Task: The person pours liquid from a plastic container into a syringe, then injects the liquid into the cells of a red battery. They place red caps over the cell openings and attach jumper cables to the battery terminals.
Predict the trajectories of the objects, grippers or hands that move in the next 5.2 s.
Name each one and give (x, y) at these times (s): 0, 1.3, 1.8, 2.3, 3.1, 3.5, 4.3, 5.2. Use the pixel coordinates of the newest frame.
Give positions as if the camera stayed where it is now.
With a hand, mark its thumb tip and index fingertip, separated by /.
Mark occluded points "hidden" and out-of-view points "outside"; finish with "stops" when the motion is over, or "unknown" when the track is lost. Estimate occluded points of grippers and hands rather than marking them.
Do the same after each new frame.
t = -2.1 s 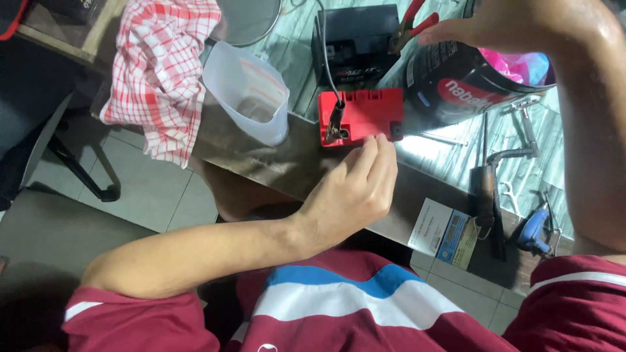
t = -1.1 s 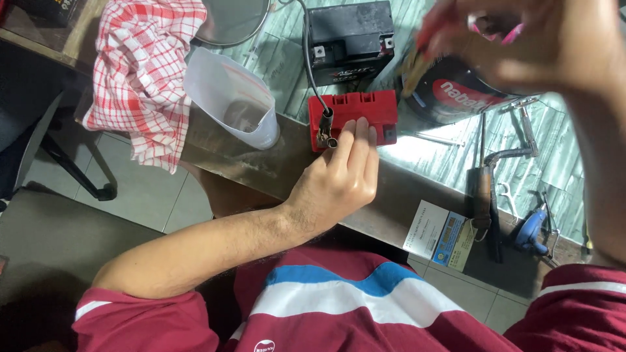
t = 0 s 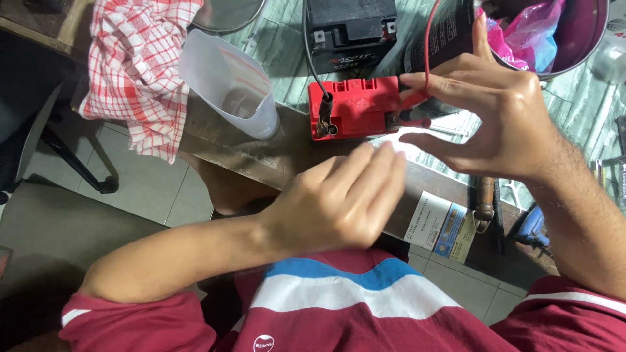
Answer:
black motorcycle battery: (350, 31) outside (432, 56) (565, 194) (234, 253) (286, 251) (402, 216) (407, 199)
translucent plastic container: (230, 84) (230, 84) (230, 84) (230, 84) (230, 84) (230, 84) (261, 77) (215, 93)
left hand: (388, 164)/(393, 154) (354, 27)/outside unknown
right hand: (406, 132)/(407, 77) outside unknown

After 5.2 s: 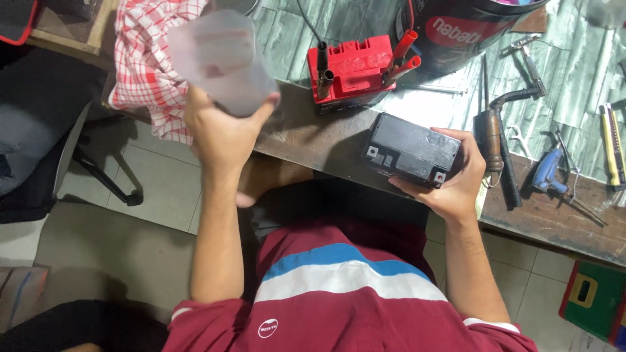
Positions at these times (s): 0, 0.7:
translucent plastic container: (223, 63) (101, 244)
left hand: (279, 95)/(215, 73) (147, 169)/(58, 81)

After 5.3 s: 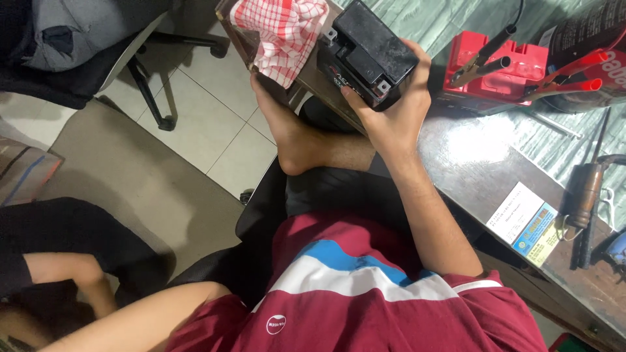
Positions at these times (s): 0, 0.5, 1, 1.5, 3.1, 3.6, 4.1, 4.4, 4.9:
black motorcycle battery: (368, 55) (370, 54) (367, 57) (378, 60) (368, 31) (371, 30) (362, 35) (363, 42) (379, 42)
right hand: (345, 87)/(403, 43) (347, 89)/(405, 45) (348, 91)/(405, 46) (375, 183)/(404, 122) unknown

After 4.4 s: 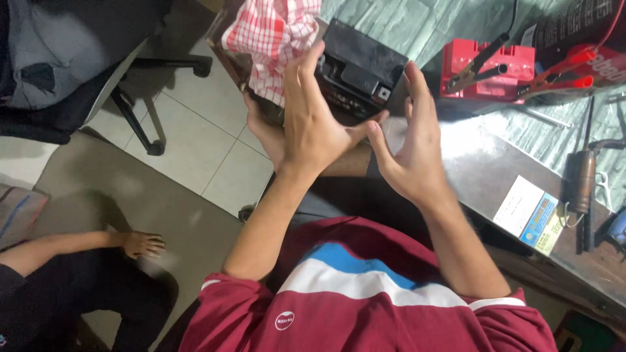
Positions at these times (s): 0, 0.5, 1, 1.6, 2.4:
black motorcycle battery: (358, 70) (372, 67) (383, 80) (386, 76) (363, 73)
left hand: (385, 111)/(319, 45) (372, 106)/(387, 65) (384, 113)/(406, 72) (390, 121)/(416, 70) (309, 14)/outside
right hand: (372, 122)/(411, 69) (370, 102)/(410, 53) (379, 111)/(411, 67) (380, 114)/(413, 69) (352, 112)/(404, 50)

